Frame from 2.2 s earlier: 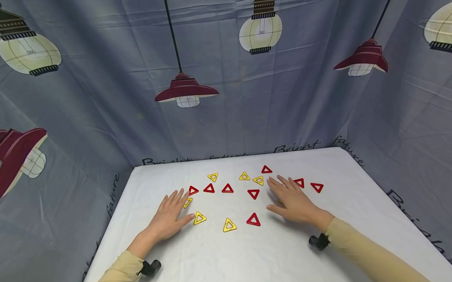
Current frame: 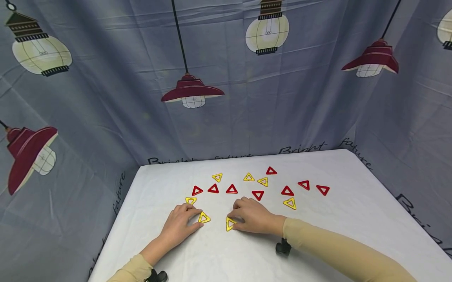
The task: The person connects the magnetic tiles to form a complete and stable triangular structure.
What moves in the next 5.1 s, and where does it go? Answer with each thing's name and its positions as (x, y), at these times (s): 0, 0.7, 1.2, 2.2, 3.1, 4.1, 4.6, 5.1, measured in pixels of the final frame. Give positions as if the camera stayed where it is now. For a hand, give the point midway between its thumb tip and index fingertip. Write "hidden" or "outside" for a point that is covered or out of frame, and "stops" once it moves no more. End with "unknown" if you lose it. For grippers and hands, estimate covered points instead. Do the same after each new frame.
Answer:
yellow triangular magnetic tile with red back: (230, 224) (227, 222) (225, 216) (226, 213) (226, 211) (222, 212) (219, 210) (218, 211)
left hand: (205, 219) (206, 217) (207, 217) (211, 217) stops
right hand: (234, 225) (230, 222) (230, 217) (228, 216) (227, 214) (224, 214) (221, 213) (220, 213)

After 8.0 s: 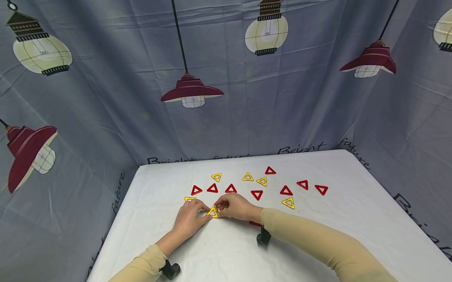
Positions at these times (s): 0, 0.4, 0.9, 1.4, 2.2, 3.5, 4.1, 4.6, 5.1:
left hand: (214, 215) (215, 215) (215, 216) (215, 216) (214, 216) (189, 201) (190, 201) (191, 206) (197, 206)

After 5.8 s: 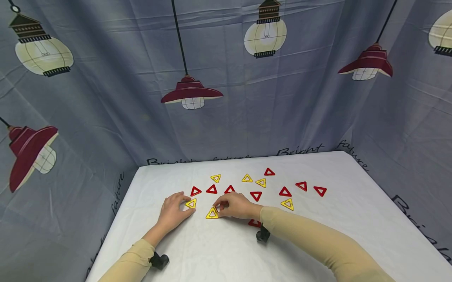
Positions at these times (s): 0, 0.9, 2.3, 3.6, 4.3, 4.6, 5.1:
yellow triangular magnetic tile: (191, 204) (192, 204) (194, 204) (208, 208) stops
left hand: (196, 206) (196, 206) (199, 205) (210, 213) (211, 214) stops

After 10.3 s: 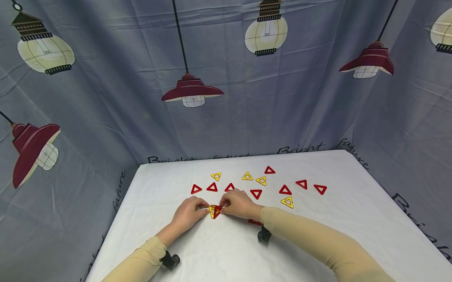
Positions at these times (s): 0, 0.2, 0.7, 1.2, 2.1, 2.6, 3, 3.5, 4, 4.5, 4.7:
red triangular magnetic tile: (196, 189) (196, 189) (196, 189) (196, 189) (196, 190) (195, 190) (196, 191) (196, 194) (194, 195) (197, 201) (199, 204)
left hand: (213, 210) (213, 210) (202, 196) (198, 188) (199, 189) (200, 192) (200, 192) (200, 196) (198, 198) (202, 203) (205, 205)

